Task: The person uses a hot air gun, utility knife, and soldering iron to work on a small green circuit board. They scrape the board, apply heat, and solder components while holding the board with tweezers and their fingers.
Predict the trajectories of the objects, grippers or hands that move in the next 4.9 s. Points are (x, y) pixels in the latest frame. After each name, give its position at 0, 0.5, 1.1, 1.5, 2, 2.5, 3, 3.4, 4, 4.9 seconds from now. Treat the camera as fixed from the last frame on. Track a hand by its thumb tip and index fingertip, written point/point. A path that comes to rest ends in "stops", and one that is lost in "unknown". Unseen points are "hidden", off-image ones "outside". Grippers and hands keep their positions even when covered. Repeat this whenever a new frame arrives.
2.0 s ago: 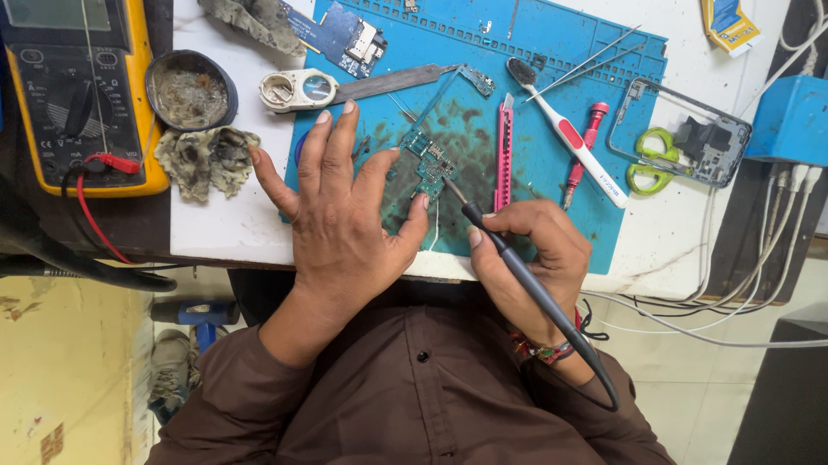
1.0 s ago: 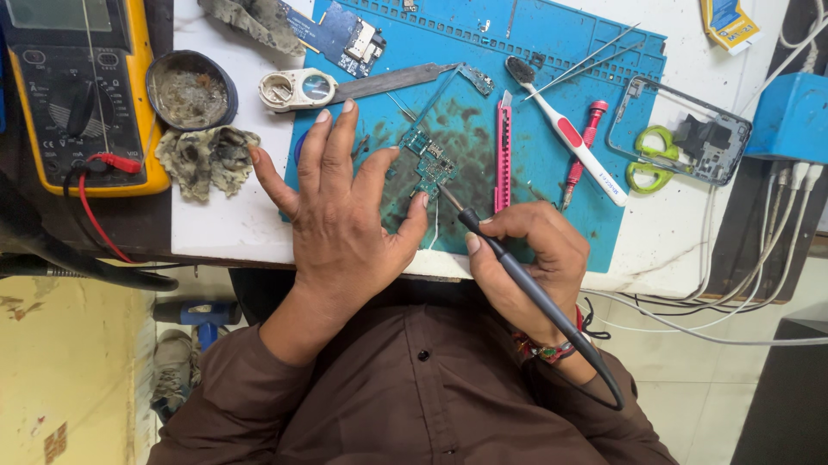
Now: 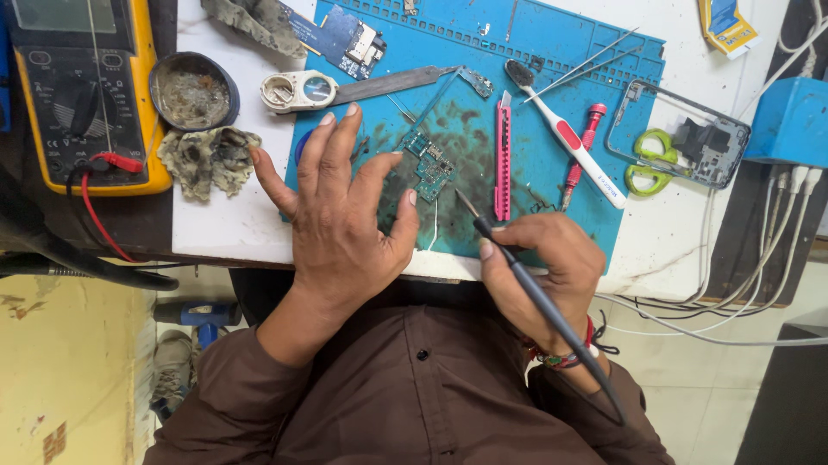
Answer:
dark grey soldering iron: (525, 280) (529, 262) (520, 273) stops
left hand: (411, 196)/(392, 165) (425, 213)/(419, 199) (436, 225)/(419, 215) stops
right hand: (489, 242)/(503, 233) (487, 231)/(503, 213) (483, 236)/(498, 224) (474, 241)/(491, 237) stops

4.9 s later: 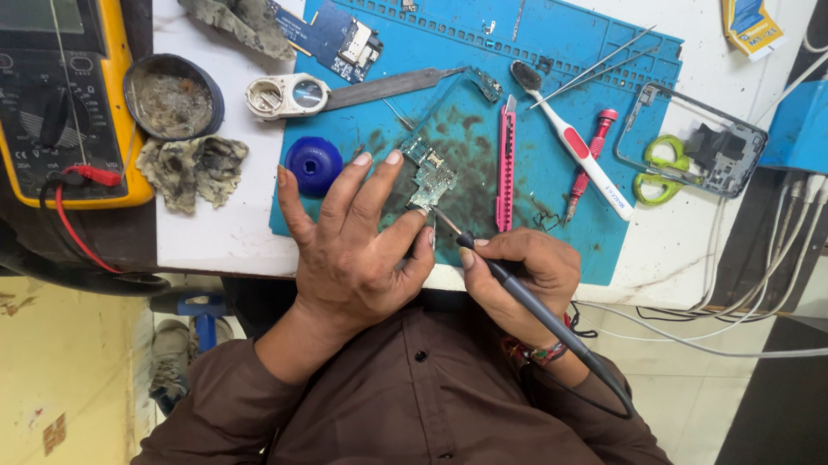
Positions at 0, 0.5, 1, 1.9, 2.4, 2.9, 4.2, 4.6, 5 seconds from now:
dark grey soldering iron: (516, 291) (516, 291) (518, 291) (517, 289) (518, 284) (517, 285) (538, 286) (541, 305) (541, 306)
small green circuit board: (430, 163) (429, 162) (429, 161) (429, 161) (429, 159) (429, 158) (440, 167) (447, 170) (426, 185)
left hand: (431, 229)/(414, 220) (431, 228)/(414, 221) (431, 228)/(414, 221) (429, 226)/(413, 219) (430, 226)/(413, 218) (429, 227)/(414, 218) (423, 225)/(403, 169) (416, 212)/(450, 136) (430, 203)/(421, 146)
right hand: (469, 252)/(485, 247) (469, 251)/(485, 247) (469, 252)/(485, 247) (472, 248)/(488, 243) (471, 246)/(487, 241) (470, 246)/(486, 239) (498, 237)/(513, 233) (508, 249)/(524, 254) (501, 251)/(516, 247)

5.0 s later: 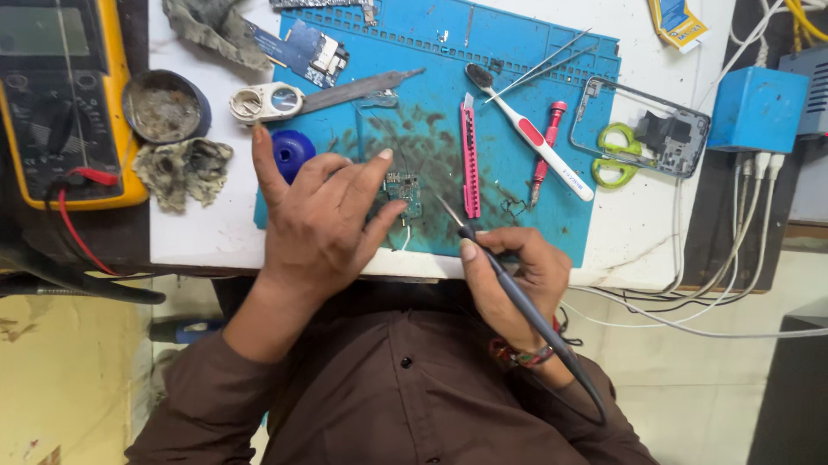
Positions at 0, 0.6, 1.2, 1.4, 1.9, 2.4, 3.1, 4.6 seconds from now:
dark grey soldering iron: (512, 289) (498, 280) (498, 280) (498, 280) (495, 277) (505, 271) (503, 273) (510, 274)
left hand: (403, 202)/(389, 149) (422, 218)/(395, 159) (420, 216)/(393, 174) stops

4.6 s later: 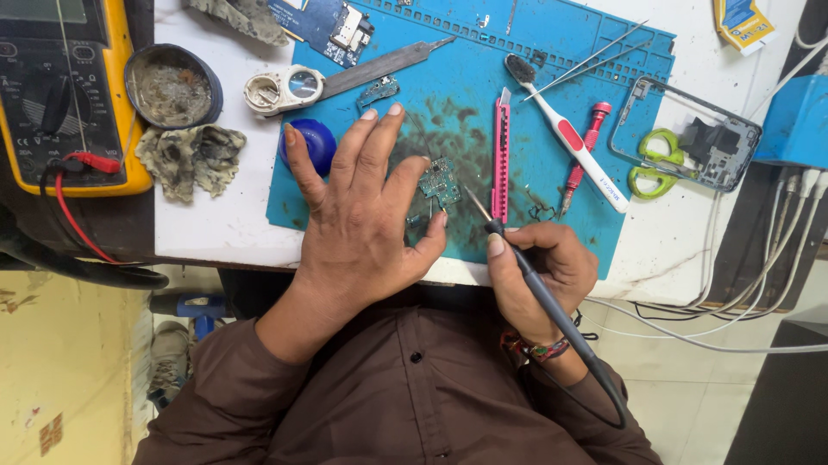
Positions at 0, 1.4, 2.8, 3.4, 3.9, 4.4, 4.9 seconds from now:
dark grey soldering iron: (534, 284) (509, 293) (529, 292) (410, 54) hidden hidden hidden
small green circuit board: (437, 185) (430, 167) (427, 167) (430, 180) stops
left hand: (447, 218)/(418, 166) (425, 221)/(407, 204) (421, 217)/(405, 208) (402, 333)/(416, 266) (312, 303)/(307, 289) (380, 303)/(376, 280) (396, 223)/(391, 199)
right hand: (498, 236)/(513, 233) (467, 251)/(487, 246) (491, 243)/(505, 240) (307, 37)/(342, 25) outside unknown

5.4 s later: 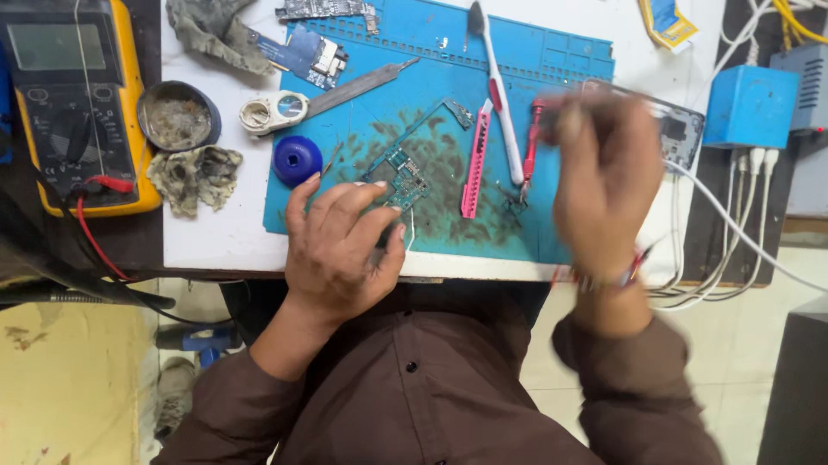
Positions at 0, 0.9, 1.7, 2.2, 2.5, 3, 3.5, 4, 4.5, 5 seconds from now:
metal tweezers: (506, 139) (465, 253) stops
right hand: (559, 117)/(563, 108) (438, 239)/(444, 222) (440, 235)/(448, 222) (438, 234)/(448, 220) (438, 235)/(448, 221) (440, 234)/(449, 220) (440, 234)/(448, 220) (435, 235)/(445, 219) stops

